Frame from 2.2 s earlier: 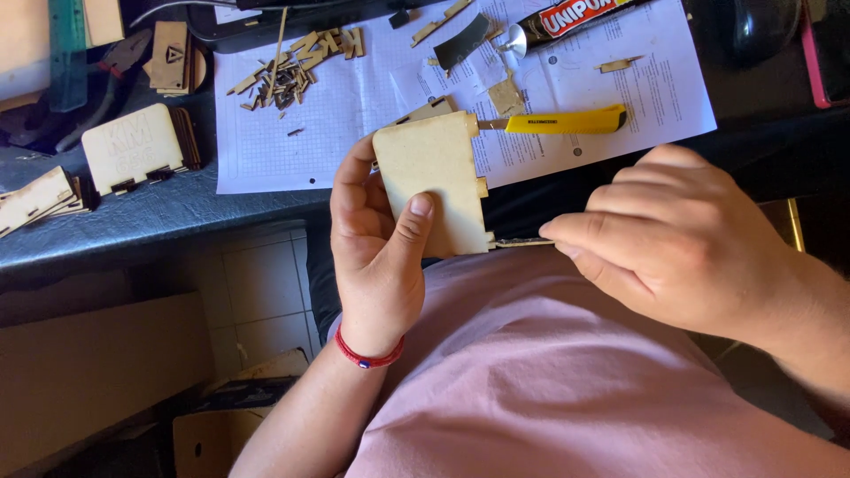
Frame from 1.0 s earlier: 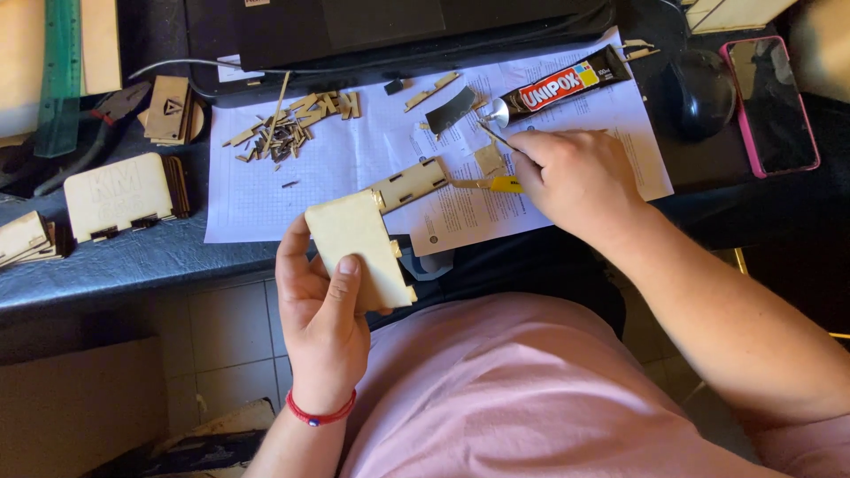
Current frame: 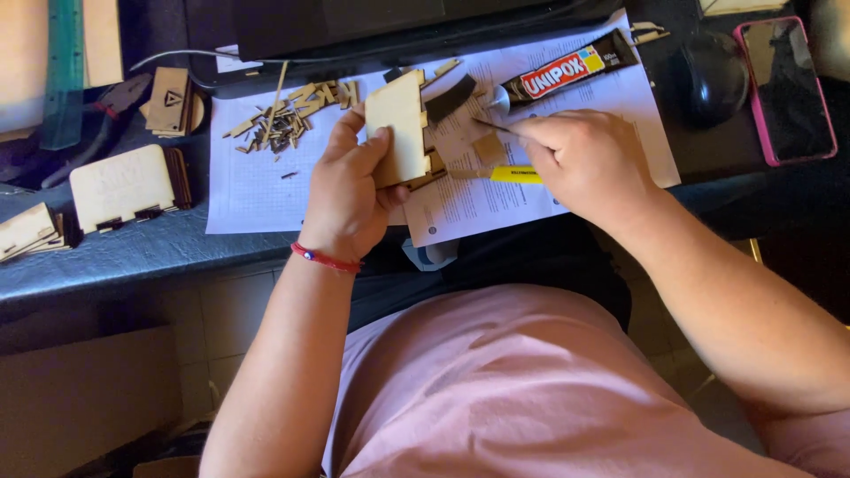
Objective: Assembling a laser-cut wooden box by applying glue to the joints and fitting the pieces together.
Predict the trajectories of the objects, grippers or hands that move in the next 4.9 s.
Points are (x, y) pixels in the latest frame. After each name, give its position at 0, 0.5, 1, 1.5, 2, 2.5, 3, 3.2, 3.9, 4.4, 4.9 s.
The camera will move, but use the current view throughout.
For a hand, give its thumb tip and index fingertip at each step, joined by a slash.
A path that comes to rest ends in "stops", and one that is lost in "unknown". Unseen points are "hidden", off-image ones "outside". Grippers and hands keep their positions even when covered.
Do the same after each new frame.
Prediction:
tabbed wooden panel engraved with QR code and 27: (397, 129) (353, 178) (321, 219) (324, 221) (317, 229) (318, 229) (317, 233) (317, 233) (330, 236) (370, 225) (374, 228)
thin wooden glue applicator stick: (501, 129) (515, 94) (512, 100) (512, 104) (515, 102) (511, 120) (499, 132) (502, 125) (507, 132) (464, 279) (458, 279)
left hand: (378, 129)/(372, 108) (338, 185)/(323, 144) (304, 226)/(290, 187) (309, 230)/(294, 188) (298, 238)/(282, 195) (303, 237)/(284, 195) (302, 242)/(280, 199) (302, 241)/(283, 199) (316, 241)/(295, 197) (350, 234)/(331, 177) (353, 237)/(331, 176)
right hand: (525, 134)/(515, 143) (547, 104)/(546, 108) (538, 104)/(534, 97) (542, 112)/(541, 108) (542, 111)/(544, 113) (533, 134)/(532, 128) (521, 144)/(521, 146) (532, 134)/(521, 158) (536, 151)/(529, 184) (504, 282)/(501, 279) (499, 262)/(487, 269)

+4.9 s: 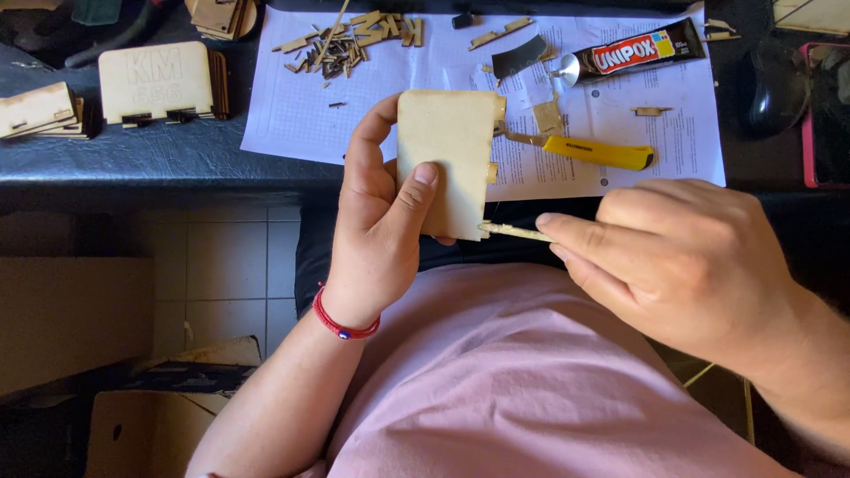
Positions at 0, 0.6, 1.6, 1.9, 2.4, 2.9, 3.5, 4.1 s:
left hand: (429, 166)/(407, 102) (430, 166)/(408, 105) (427, 167)/(404, 103) (428, 166)/(406, 103) (434, 169)/(409, 107) (432, 168)/(410, 108) (430, 171)/(406, 111) (443, 177)/(422, 112)
right hand: (566, 221)/(554, 226) (567, 219)/(555, 226) (568, 241)/(561, 250) (567, 250)/(547, 254) (565, 245)/(559, 257) (564, 224)/(549, 224) (558, 234)/(555, 236) (558, 237)/(548, 256)

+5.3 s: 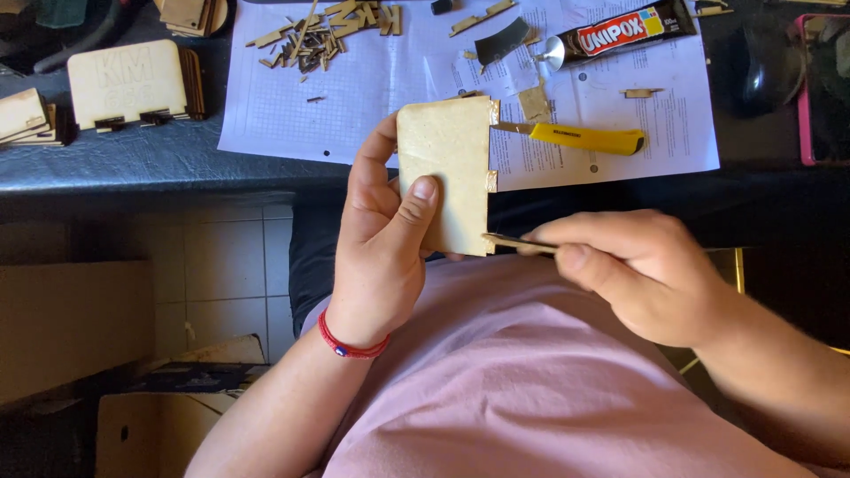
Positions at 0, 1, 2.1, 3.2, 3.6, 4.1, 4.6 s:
tabbed wooden panel engraved with QR code and 27: (445, 175) (432, 183) (382, 215) (356, 213) (350, 213) (356, 217) (368, 220)
thin wooden glue applicator stick: (523, 244) (610, 134) (548, 88) (554, 84) (569, 69) (557, 74) (564, 86)
left hand: (429, 181)/(408, 120) (411, 184)/(401, 121) (385, 290)/(360, 174) (339, 261)/(366, 184) (334, 237)/(386, 218) (340, 238)/(389, 211) (363, 239)/(381, 269)
right hand: (561, 253)/(535, 237) (648, 134)/(635, 124) (576, 103)/(556, 82) (573, 96)/(562, 90) (595, 88)/(585, 68) (587, 88)/(566, 68) (599, 103)/(577, 114)

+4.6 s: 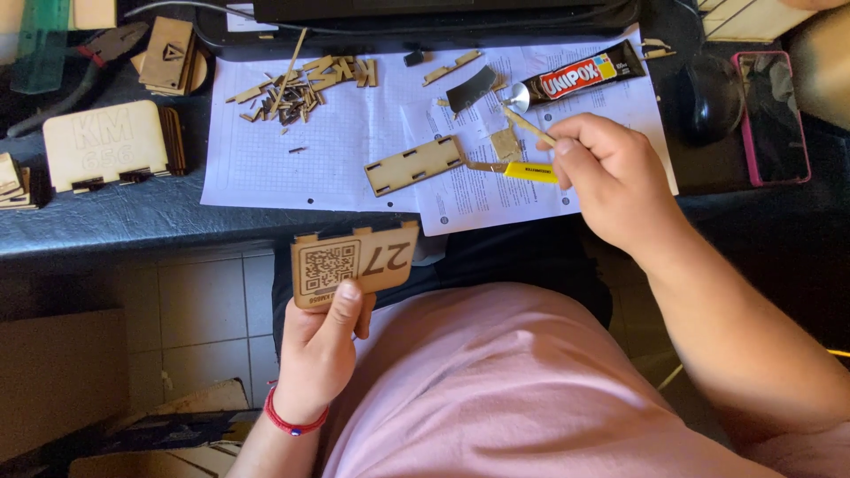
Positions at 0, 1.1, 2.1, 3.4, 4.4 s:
tabbed wooden panel engraved with QR code and 27: (353, 263) (430, 249) (445, 269) (452, 284) (450, 280)
thin wooden glue applicator stick: (530, 127) (504, 280) (485, 311) (487, 311) (478, 338)
left hand: (349, 283)/(368, 310) (400, 237)/(420, 197) (422, 244)/(449, 205) (442, 247)/(479, 219) (436, 245)/(473, 217)
right hand: (563, 142)/(544, 152) (553, 274)/(525, 258) (529, 321)/(497, 289) (538, 310)/(515, 288) (528, 349)/(500, 318)

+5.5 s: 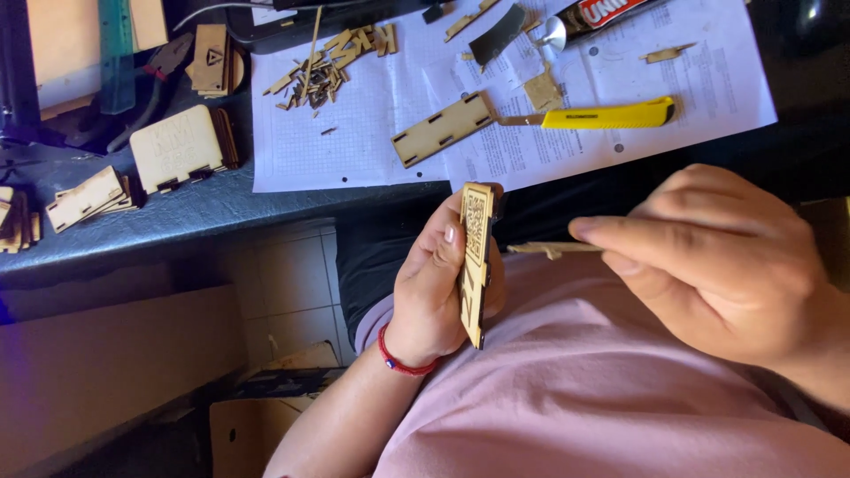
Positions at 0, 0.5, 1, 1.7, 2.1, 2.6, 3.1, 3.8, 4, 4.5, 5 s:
tabbed wooden panel engraved with QR code and 27: (477, 263) (477, 261) (441, 254) (435, 255) (435, 253) (435, 255) (439, 255) (451, 265) (455, 263) (453, 271) (459, 276)
thin wooden glue applicator stick: (552, 247) (546, 210) (559, 83) (543, 65) (556, 17) (568, 38) (577, 94) (483, 227) (476, 257) (475, 269) (487, 285)
left hand: (452, 228)/(502, 192) (454, 226)/(492, 200) (419, 224)/(457, 195) (413, 228)/(448, 200) (411, 226)/(446, 196) (411, 228)/(443, 190) (413, 227)/(445, 192) (422, 233)/(457, 190) (430, 234)/(461, 195) (432, 237)/(479, 208) (441, 239)/(488, 212)
right hand: (599, 236)/(584, 218) (596, 200)/(581, 189) (588, 101)/(577, 121) (570, 84)/(575, 108) (588, 44)/(571, 43) (598, 63)/(579, 83) (606, 119)/(573, 148) (525, 217)/(500, 209) (519, 259)/(488, 238) (523, 275)/(491, 251) (520, 290)/(509, 331)

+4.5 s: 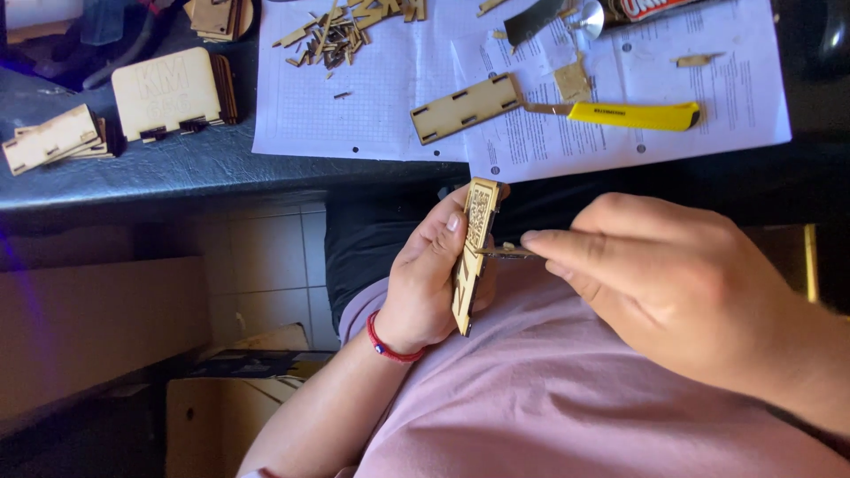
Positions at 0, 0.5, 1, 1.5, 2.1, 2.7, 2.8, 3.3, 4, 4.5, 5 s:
tabbed wooden panel engraved with QR code and 27: (473, 255) (482, 260) (482, 257) (490, 263) (487, 265) (494, 262) (494, 266) (500, 271) (514, 280) (510, 270) (519, 274)
thin wooden glue applicator stick: (510, 252) (513, 272) (524, 252) (529, 261) (559, 247) (522, 269) (527, 272) (548, 278) (567, 297) (576, 225) (599, 190)
left hand: (457, 216)/(504, 192) (471, 218)/(515, 197) (471, 217)/(518, 198) (476, 219)/(521, 202) (474, 224)/(518, 198) (482, 223)/(527, 196) (482, 223)/(519, 198) (488, 232)/(515, 203) (499, 242)/(521, 208) (501, 228)/(542, 207) (504, 232)/(536, 209)
right hand: (560, 263)/(532, 234) (551, 279)/(530, 322) (569, 257)/(546, 236) (577, 243)/(549, 228) (600, 249)/(585, 228) (571, 276)/(556, 251) (577, 281)/(563, 255) (584, 285)/(548, 267) (615, 300)/(598, 277) (622, 214)/(606, 207) (641, 195)/(623, 185)

